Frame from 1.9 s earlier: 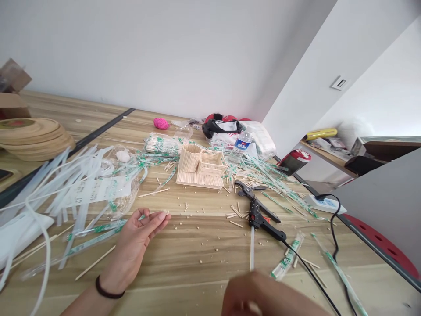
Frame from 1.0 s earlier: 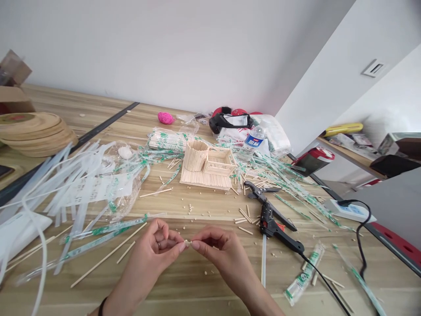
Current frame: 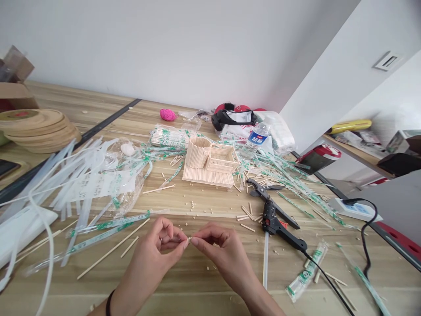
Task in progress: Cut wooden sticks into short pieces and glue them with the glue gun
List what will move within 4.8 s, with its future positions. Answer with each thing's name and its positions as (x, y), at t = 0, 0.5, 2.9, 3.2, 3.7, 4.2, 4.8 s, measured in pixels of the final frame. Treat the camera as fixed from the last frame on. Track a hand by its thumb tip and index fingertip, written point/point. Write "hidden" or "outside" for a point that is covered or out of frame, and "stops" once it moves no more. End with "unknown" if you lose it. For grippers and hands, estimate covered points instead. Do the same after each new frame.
small flower-shaped cluster of wooden bits: (189, 238) (189, 237) hidden (188, 218) (243, 188) (246, 186) (241, 184)

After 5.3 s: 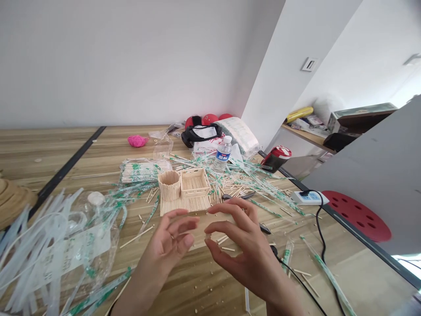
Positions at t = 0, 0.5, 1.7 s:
small flower-shaped cluster of wooden bits: (208, 236) (200, 245) (192, 239)
left hand: (192, 229)/(185, 210) (199, 241)/(197, 223) (193, 239)/(181, 221)
right hand: (211, 233)/(206, 233) (207, 242)/(198, 240) (215, 246)/(207, 222)

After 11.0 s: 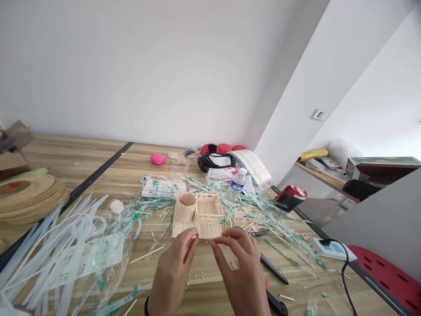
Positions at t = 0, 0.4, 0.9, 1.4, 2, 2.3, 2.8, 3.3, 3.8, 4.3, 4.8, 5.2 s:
small flower-shaped cluster of wooden bits: (197, 235) (198, 232) (200, 228) (190, 220) (190, 217) (190, 218) (189, 217) (188, 216) (188, 216) (188, 218) hidden hidden
left hand: (193, 244)/(197, 232) (188, 250)/(199, 231) (187, 239)/(191, 226) (171, 267)/(173, 240) unknown
right hand: (212, 244)/(211, 243) (200, 235)/(199, 237) (202, 224)/(201, 230) (193, 218)/(194, 217) (191, 216)/(192, 213) (191, 216)/(192, 213) unknown

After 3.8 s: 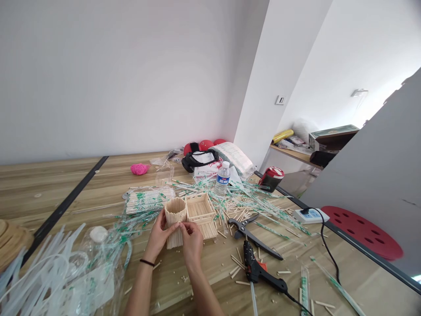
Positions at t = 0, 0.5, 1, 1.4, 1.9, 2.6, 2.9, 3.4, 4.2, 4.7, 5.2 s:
tiny cut wooden stick piece: hidden hidden hidden hidden hidden hidden hidden hidden hidden (172, 272) (183, 266)

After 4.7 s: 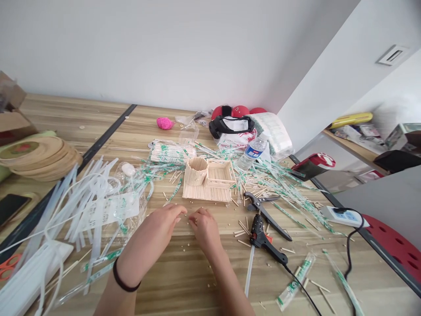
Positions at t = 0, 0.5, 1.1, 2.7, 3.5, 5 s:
tiny cut wooden stick piece: (186, 213) (201, 212) (202, 211) (184, 194) (179, 197) (210, 209)
left hand: (179, 215)/(190, 217) (194, 208)/(198, 204) (199, 221)/(197, 203) (175, 198)/(184, 199) (175, 198)/(176, 198) (202, 211)/(214, 211)
right hand: (189, 216)/(190, 217) (197, 213)/(192, 215) (209, 220)/(206, 222) unknown

